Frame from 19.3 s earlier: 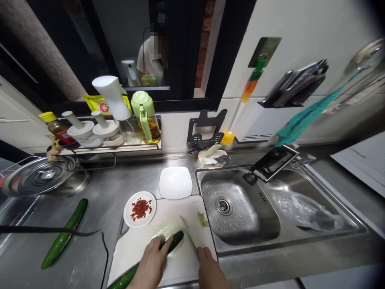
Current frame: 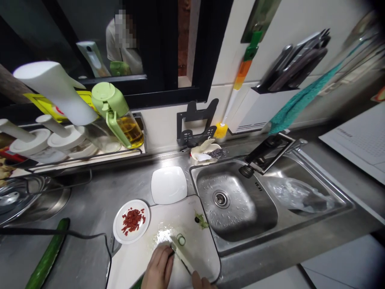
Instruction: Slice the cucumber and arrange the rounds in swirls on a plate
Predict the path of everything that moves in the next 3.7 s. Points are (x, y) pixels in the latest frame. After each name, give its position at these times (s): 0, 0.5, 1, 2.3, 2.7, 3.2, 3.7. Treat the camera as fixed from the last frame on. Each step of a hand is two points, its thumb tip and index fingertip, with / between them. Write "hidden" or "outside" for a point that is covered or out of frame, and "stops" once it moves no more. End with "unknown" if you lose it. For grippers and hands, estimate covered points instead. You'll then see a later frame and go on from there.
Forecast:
dark green cucumber: (145, 277) (146, 276) (145, 274) (104, 270) (107, 266) (107, 268) (107, 282)
steel kitchen knife: hidden hidden (174, 242) (176, 250) (176, 255) (177, 261) (183, 262)
thin cucumber rounds: (181, 239) (181, 239) (181, 239) (181, 239) (181, 239) (181, 245) (181, 248)
left hand: (172, 257)/(174, 248) (172, 258)/(175, 249) (171, 257)/(175, 249) (107, 267)/(98, 261) (112, 259)/(103, 255) (118, 260)/(97, 261) (176, 273)/(174, 262)

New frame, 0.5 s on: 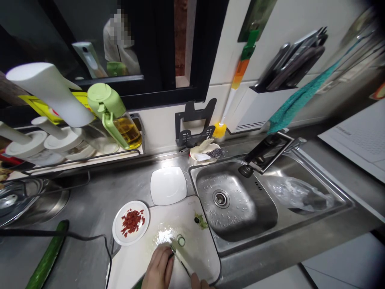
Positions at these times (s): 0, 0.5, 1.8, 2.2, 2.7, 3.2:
dark green cucumber: (145, 278) (145, 276) (103, 273) (106, 268) (105, 270) (106, 285)
steel kitchen knife: hidden (174, 243) (175, 251) (176, 256) (176, 262) (183, 263)
thin cucumber rounds: (181, 240) (181, 240) (181, 240) (181, 240) (181, 245) (180, 248)
left hand: (171, 259)/(174, 250) (171, 258)/(175, 250) (106, 269)/(97, 264) (111, 261)/(102, 257) (117, 262)/(96, 263) (176, 274)/(173, 263)

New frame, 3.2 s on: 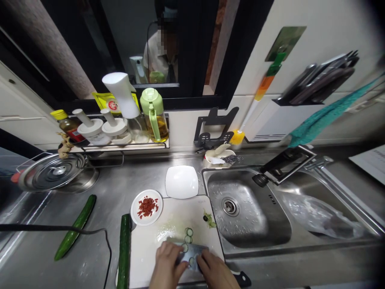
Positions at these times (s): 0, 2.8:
dark green cucumber: (125, 252) (159, 254)
left hand: (183, 260)/(181, 250) (157, 260)/(159, 241)
right hand: (208, 267)/(196, 259) (213, 276)/(203, 271)

